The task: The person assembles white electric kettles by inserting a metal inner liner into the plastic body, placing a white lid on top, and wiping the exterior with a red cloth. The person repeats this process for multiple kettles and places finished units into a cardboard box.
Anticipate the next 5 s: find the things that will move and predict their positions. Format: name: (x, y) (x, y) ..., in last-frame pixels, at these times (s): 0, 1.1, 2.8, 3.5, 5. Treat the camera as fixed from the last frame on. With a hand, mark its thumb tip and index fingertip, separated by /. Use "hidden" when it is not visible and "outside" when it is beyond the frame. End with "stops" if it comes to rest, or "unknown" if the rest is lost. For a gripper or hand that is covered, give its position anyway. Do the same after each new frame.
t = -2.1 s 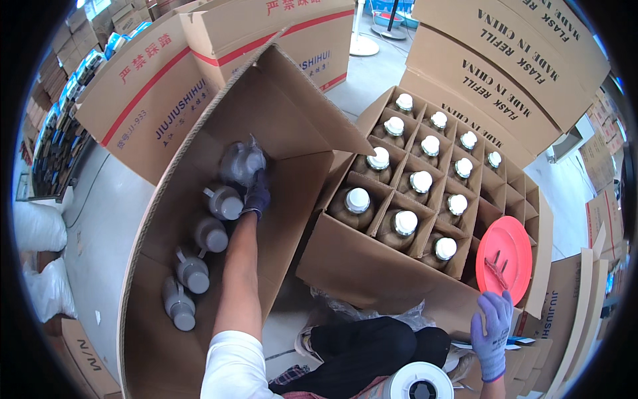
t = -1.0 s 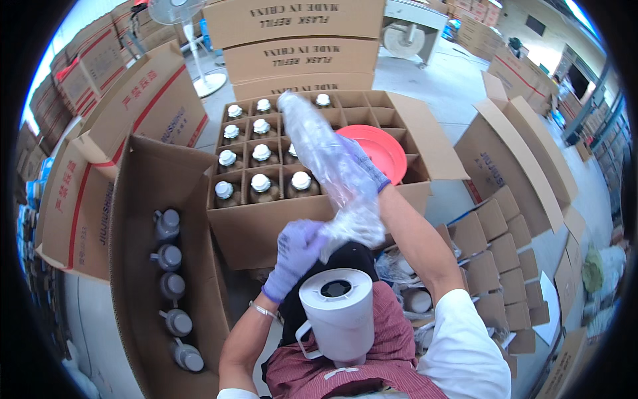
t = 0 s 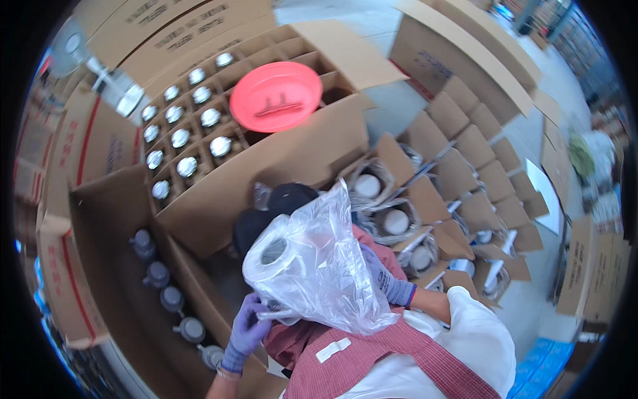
white flask jug with handle: (294, 274) (462, 119) hidden hidden hidden
clear plastic bag: (321, 261) (456, 119) hidden hidden hidden
white flask body with handle: (190, 328) hidden (203, 182) (295, 284) (297, 282)
white cup cap: (195, 330) hidden (173, 282) (264, 109) (264, 108)
white round flask base: hidden hidden hidden (261, 268) (246, 231)
left hand: (270, 322)/(268, 312) (269, 225)/(277, 208) (160, 290)/(158, 261) (273, 124)/(269, 104) (261, 261)/(251, 228)
right hand: (347, 290)/(340, 266) (476, 144)/(478, 116) (227, 157)/(220, 140) (312, 272)/(280, 261) (269, 211)/(258, 190)

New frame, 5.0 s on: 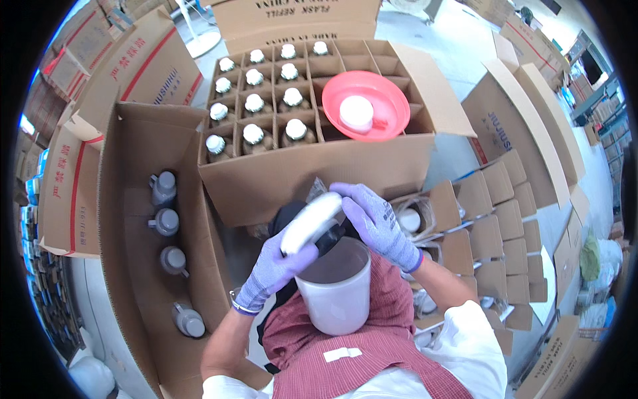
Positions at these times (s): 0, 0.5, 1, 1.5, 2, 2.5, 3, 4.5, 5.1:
white flask body with handle: (334, 289) (334, 289) (334, 289) (334, 289) (295, 287) (287, 247) (290, 245) (345, 303) (360, 327)
white round flask base: (312, 223) (260, 165) (233, 134) (238, 137) (238, 137) (238, 137) (238, 137) (344, 277) (402, 324)
silver flask liner: (296, 134) (296, 134) (285, 120) (321, 238) (330, 285) (310, 226) hidden hidden hidden
left hand: (311, 257)/(310, 220) (269, 189)/(250, 154) (255, 143)/(248, 127) (314, 248)/(312, 197) (275, 297)/(273, 268) (296, 266)/(281, 241) (277, 239)/(280, 215) (329, 298)/(328, 257) (329, 302)/(332, 300)
right hand: (342, 214)/(337, 189) (284, 156)/(281, 172) (292, 128)/(284, 101) (371, 263)/(374, 225) (361, 309)/(337, 237) (310, 271)/(328, 174) (354, 297)/(357, 252) (352, 276)/(341, 247) (407, 317)/(399, 302)

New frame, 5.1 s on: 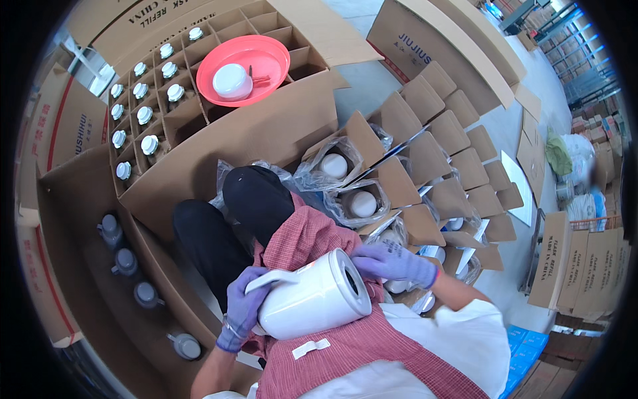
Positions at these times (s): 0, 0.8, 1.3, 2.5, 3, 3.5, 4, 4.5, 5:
white flask body with handle: (309, 297) (290, 227) (275, 211) (159, 180) (143, 144) (155, 124) (281, 262) (255, 263) (255, 263)
white cup cap: (231, 82) (231, 82) (231, 82) (225, 81) (199, 128) (241, 188) hidden hidden hidden
white round flask base: (351, 282) (332, 209) (323, 192) (148, 126) (127, 106) (108, 86) (275, 228) (240, 236) (240, 236)
clear plastic bag: hidden hidden hidden hidden hidden hidden (271, 172) (191, 152) (239, 108)
left hand: (268, 282)/(272, 279) (253, 244)/(256, 228) (242, 227)/(249, 211) (139, 211)/(137, 192) (146, 174)/(162, 153) (182, 187)/(174, 161) (259, 304)/(248, 279) (150, 189)/(151, 172) (226, 138)/(218, 116)
right hand: (359, 270)/(347, 256) (308, 222)/(298, 177) (300, 180)/(290, 148) (216, 108)/(208, 73) (213, 149)/(185, 112) (222, 179)/(199, 190) (259, 151)/(262, 144) (186, 106)/(187, 102) (191, 34)/(202, 21)

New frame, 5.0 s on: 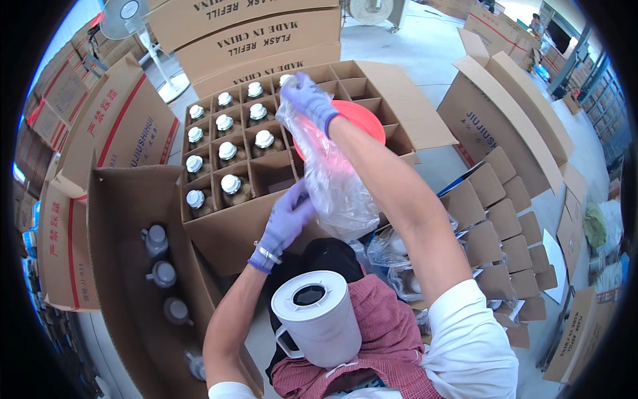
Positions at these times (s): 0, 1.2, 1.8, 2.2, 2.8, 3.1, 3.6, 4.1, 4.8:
white flask body with handle: (319, 321) (329, 318) (485, 213) (511, 170) (488, 168) (485, 173) hidden hidden hidden
white cup cap: hidden hidden (495, 264) (523, 179) hidden hidden hidden hidden hidden
white round flask base: (309, 295) (324, 277) hidden hidden hidden hidden hidden hidden hidden
clear plastic bag: (331, 180) (361, 295) (493, 200) (516, 172) (501, 161) (497, 163) hidden hidden hidden
white cup cap: (178, 309) (178, 309) (178, 309) (178, 309) (178, 309) (178, 309) (178, 309) (178, 309) (146, 315)
left hand: (315, 207)/(306, 180) (298, 340)/(304, 336) (455, 279)/(468, 270) (352, 266)/(365, 249) (223, 269)/(220, 254) (219, 275)/(218, 262) (207, 285)/(206, 274) (172, 343)/(155, 336) (162, 327)/(142, 298)
right hand: (286, 88)/(296, 75) (375, 357)/(378, 326) (496, 266)/(500, 253) (515, 191)/(521, 167) (488, 176)/(479, 154) (485, 176)/(474, 161) (477, 171)/(474, 165) (510, 173)/(510, 163) (282, 231)/(274, 197)

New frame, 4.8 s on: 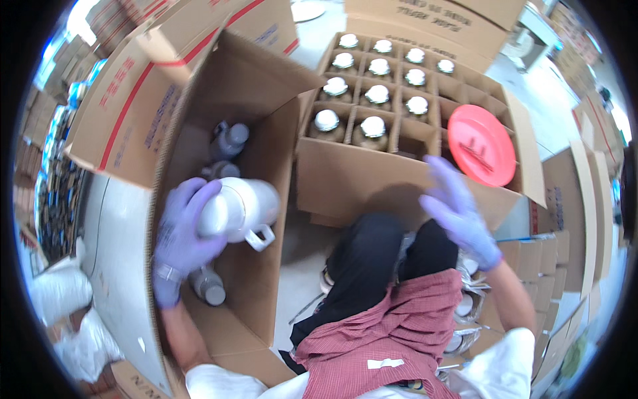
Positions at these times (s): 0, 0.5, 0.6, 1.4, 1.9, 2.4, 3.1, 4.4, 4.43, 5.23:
white flask body with handle: (247, 209) (488, 209) (462, 246) (412, 313) (412, 313) (412, 313) (412, 313) (412, 313) (412, 313) (403, 293)
white cup cap: (214, 214) (388, 204) (430, 161) (476, 151) stops
white round flask base: hidden hidden (500, 204) (429, 282) (439, 293) (433, 285) (393, 173) (391, 125) stops
silver flask liner: (417, 109) (417, 109) (417, 109) (417, 109) (417, 109) (417, 109) (417, 109) (444, 234) (444, 248) (448, 304)
left hand: (220, 234)/(218, 192) (358, 183)/(384, 181) (423, 156)/(417, 134) (393, 269)/(405, 254) (393, 270)/(417, 263) (374, 281)/(393, 257) (376, 179)/(391, 164) (428, 207)/(423, 169) (431, 225)/(423, 179) (365, 302)/(379, 259)
right hand: (434, 200)/(434, 164) (525, 210)/(518, 191) (498, 223)/(497, 221) (454, 304)/(456, 290) (465, 283)/(470, 271) (463, 282)/(473, 262) (397, 196)/(409, 151) (457, 274)/(474, 246) (455, 278)/(468, 250) (428, 327)/(461, 267)

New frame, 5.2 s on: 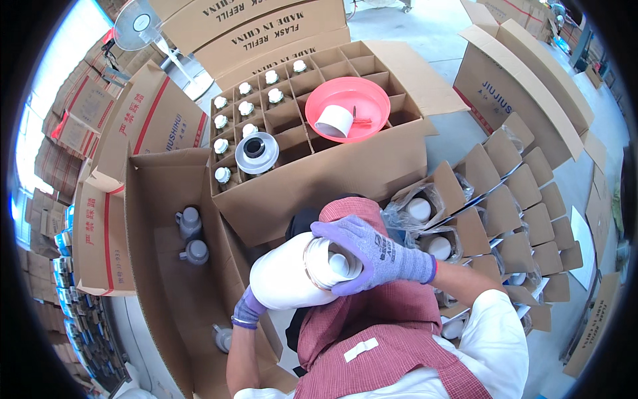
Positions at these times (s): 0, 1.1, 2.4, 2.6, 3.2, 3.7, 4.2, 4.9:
white flask body with handle: (294, 271) (331, 283) (328, 290) (328, 290) (340, 295) (332, 293) stops
white round flask base: (256, 153) (256, 153) (260, 182) (310, 198) (327, 273) (291, 218) (284, 211) (287, 233)
silver flask liner: (338, 264) (332, 260) (327, 274) stops
left hand: (303, 292)/(297, 254) (339, 274)/(328, 258) (251, 210)/(256, 182) (321, 243)/(311, 201) (328, 303)/(329, 269) (295, 252)/(279, 226) (289, 234)/(281, 208) (295, 264)/(283, 222)
right hand: (335, 292)/(316, 230) (381, 275)/(374, 253) (282, 204)/(272, 168) (320, 210)/(308, 209) (326, 262)/(315, 252) (311, 239)/(285, 220) (308, 228)/(289, 207) (323, 266)/(314, 256)

